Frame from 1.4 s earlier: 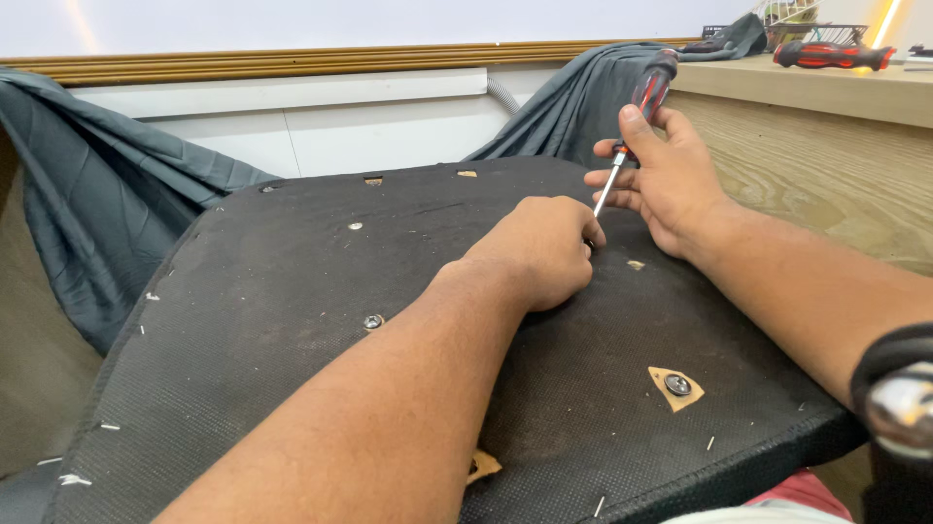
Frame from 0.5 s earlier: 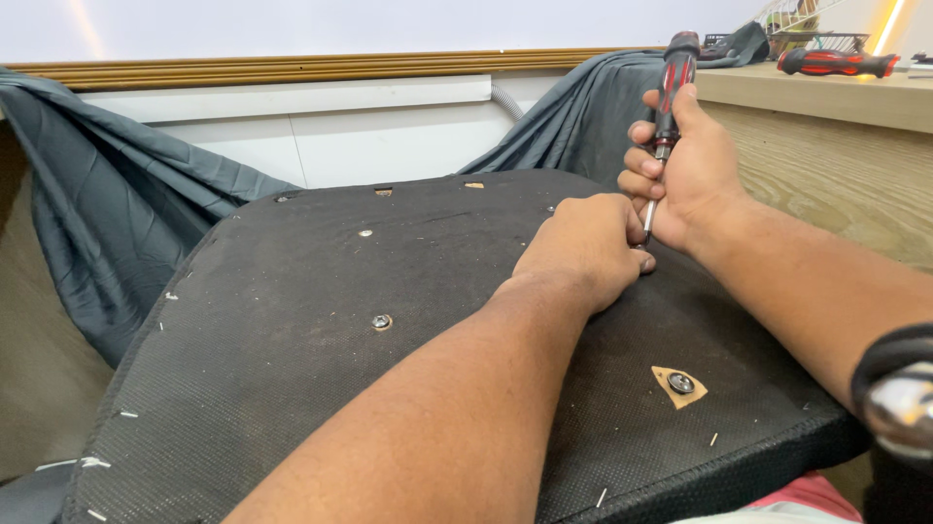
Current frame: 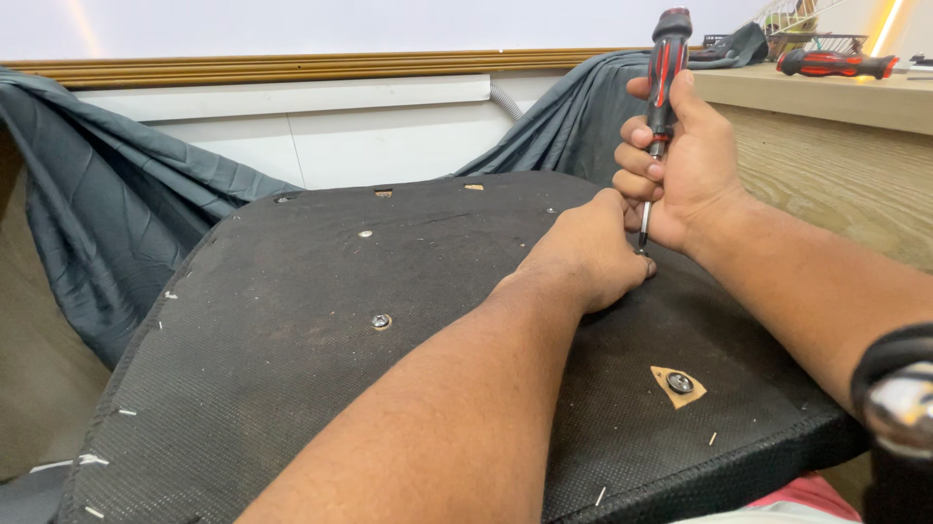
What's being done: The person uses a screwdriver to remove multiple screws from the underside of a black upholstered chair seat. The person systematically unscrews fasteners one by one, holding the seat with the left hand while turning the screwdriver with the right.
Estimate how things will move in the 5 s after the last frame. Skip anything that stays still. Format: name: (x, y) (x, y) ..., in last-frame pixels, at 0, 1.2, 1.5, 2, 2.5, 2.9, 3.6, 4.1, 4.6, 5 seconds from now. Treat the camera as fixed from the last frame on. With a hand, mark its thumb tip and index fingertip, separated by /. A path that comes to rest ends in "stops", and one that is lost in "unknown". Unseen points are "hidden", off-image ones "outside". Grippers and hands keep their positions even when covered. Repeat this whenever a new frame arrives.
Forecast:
red and black screwdriver: (660, 119) (624, 136) (619, 143) (616, 134) (617, 138) (625, 130) (620, 141) (615, 146) (608, 145) (614, 139)
left hand: (650, 271)/(627, 225) (651, 270)/(627, 246) (631, 271)/(634, 243) (659, 258)/(626, 252) (659, 255)/(630, 244) (653, 267)/(628, 260) (638, 277)/(626, 240) (637, 277)/(620, 256) (637, 279)/(614, 232) (653, 268)/(629, 256)
right hand: (689, 66)/(636, 90) (636, 97)/(600, 130) (633, 117)/(586, 137) (623, 141)/(610, 141) (608, 146)/(592, 158) (613, 130)/(593, 166) (632, 148)/(589, 162) (632, 137)/(591, 165) (628, 138)/(579, 161) (621, 159)/(590, 156)

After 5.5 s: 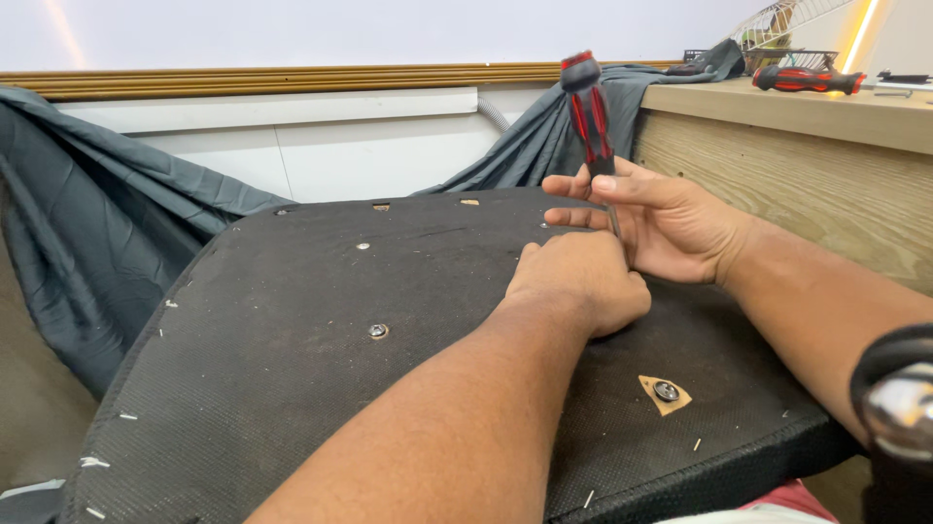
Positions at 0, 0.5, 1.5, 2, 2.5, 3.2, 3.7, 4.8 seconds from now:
red and black screwdriver: (599, 157) (613, 154) (604, 155) (610, 153) (609, 159) (637, 159) stops
left hand: (626, 287)/(614, 276) (624, 288)/(615, 275) (639, 279)/(617, 271) (630, 269)/(624, 268) (645, 286)/(624, 280) (628, 231)/(635, 260) (643, 248)/(633, 253) (638, 269)/(616, 256)
right hand: (603, 175)/(580, 178) (598, 183)/(592, 172) (609, 174)/(592, 170) (619, 159)/(587, 174) (630, 157)/(589, 173) (665, 119)/(614, 174) (647, 126)/(623, 174) (620, 147)/(608, 172)

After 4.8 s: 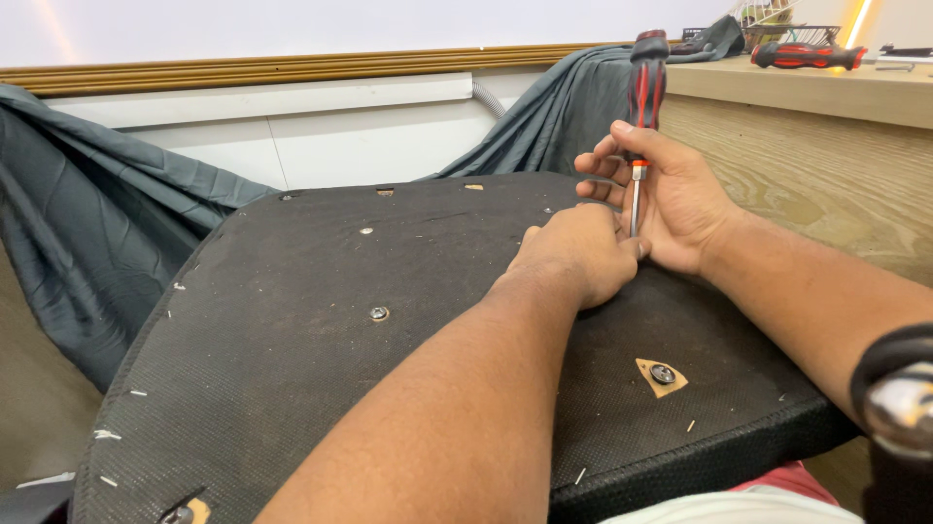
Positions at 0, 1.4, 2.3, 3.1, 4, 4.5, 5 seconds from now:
red and black screwdriver: (641, 137) (638, 132) (630, 131) (624, 132) (624, 136) (635, 134) (623, 134)
left hand: (639, 249)/(617, 238) (640, 257)/(624, 250) (648, 255)/(632, 238) (640, 250)/(614, 235) (628, 247)/(626, 236) (644, 252)/(633, 225) (632, 252)/(630, 233)
right hand: (621, 126)/(609, 152) (611, 137)/(607, 167) (616, 132)/(605, 157) (615, 137)/(606, 161) (628, 135)/(605, 160) (624, 134)/(605, 168) (619, 140)/(616, 182)

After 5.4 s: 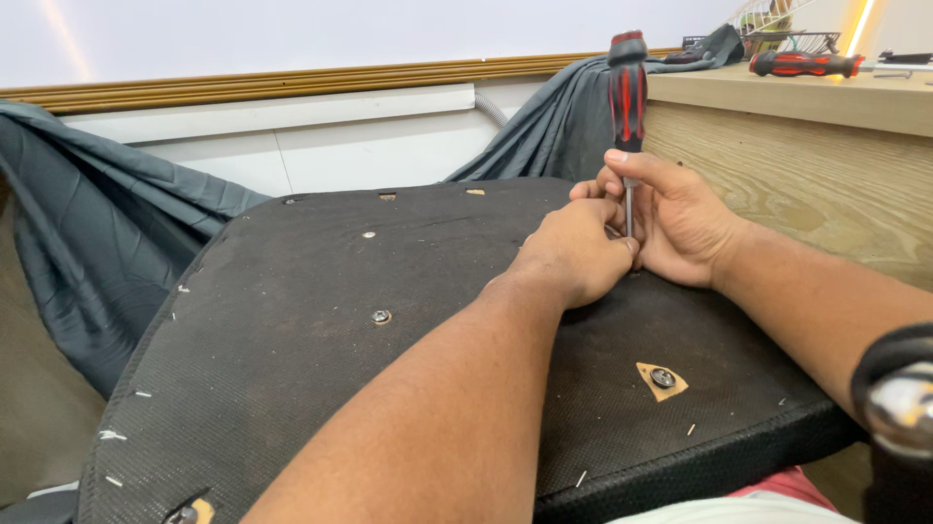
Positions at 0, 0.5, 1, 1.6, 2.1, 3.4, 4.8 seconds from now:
red and black screwdriver: (628, 143) (621, 140) (617, 142) (645, 138) (625, 142) (650, 144) (375, 163)
left hand: (638, 254)/(628, 238) (632, 248)/(627, 236) (636, 235)/(623, 225) (650, 260)/(615, 242) (639, 257)/(611, 230) (632, 278)/(624, 262) (347, 236)/(356, 248)
right hand: (619, 151)/(624, 191) (604, 162)/(602, 185) (603, 179)/(580, 203) (609, 171)/(596, 206) (605, 170)/(614, 206) (611, 147)/(629, 198) (361, 241)/(353, 247)

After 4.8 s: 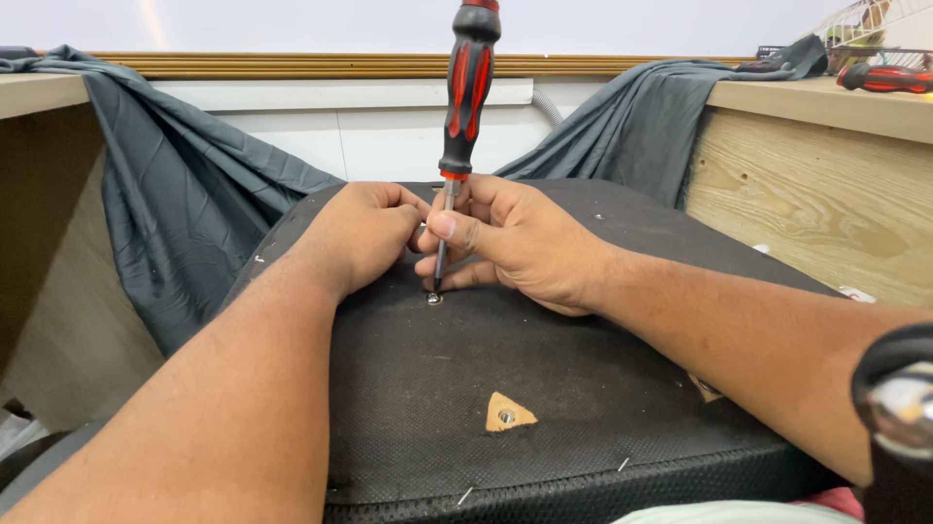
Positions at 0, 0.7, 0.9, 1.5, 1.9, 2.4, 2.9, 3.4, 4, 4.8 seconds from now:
red and black screwdriver: (459, 143) (452, 147) (452, 147) (444, 147) (431, 144) stops
right hand: (439, 217)/(428, 223) (437, 228)/(419, 238) (439, 226)/(413, 235) (428, 236)/(414, 235) (423, 237)/(408, 233) (424, 236)/(415, 238) (423, 242)/(418, 247) (431, 240)/(411, 235) (428, 239)/(419, 238) (427, 241)/(428, 239)

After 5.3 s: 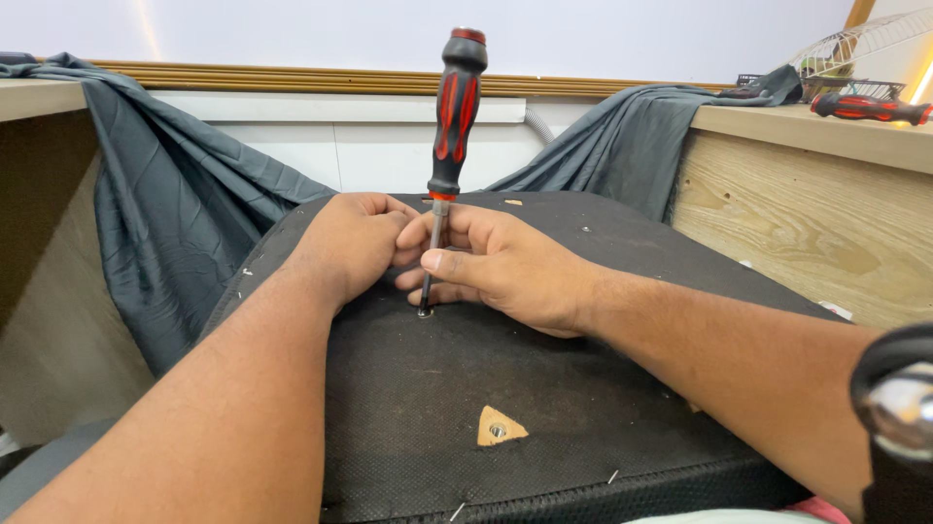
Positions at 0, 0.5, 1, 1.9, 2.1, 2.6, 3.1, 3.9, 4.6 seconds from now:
red and black screwdriver: (448, 166) (432, 164) (438, 166) (445, 169) (438, 166) (444, 169) (449, 171) (428, 164) (433, 167)
right hand: (419, 254)/(401, 248) (420, 261)/(414, 260) (415, 262)/(405, 268) (425, 250)/(409, 256) (426, 255)/(429, 262) (423, 254)/(401, 253) (426, 254)/(400, 244) (417, 259)/(410, 249) (422, 259)/(414, 249)

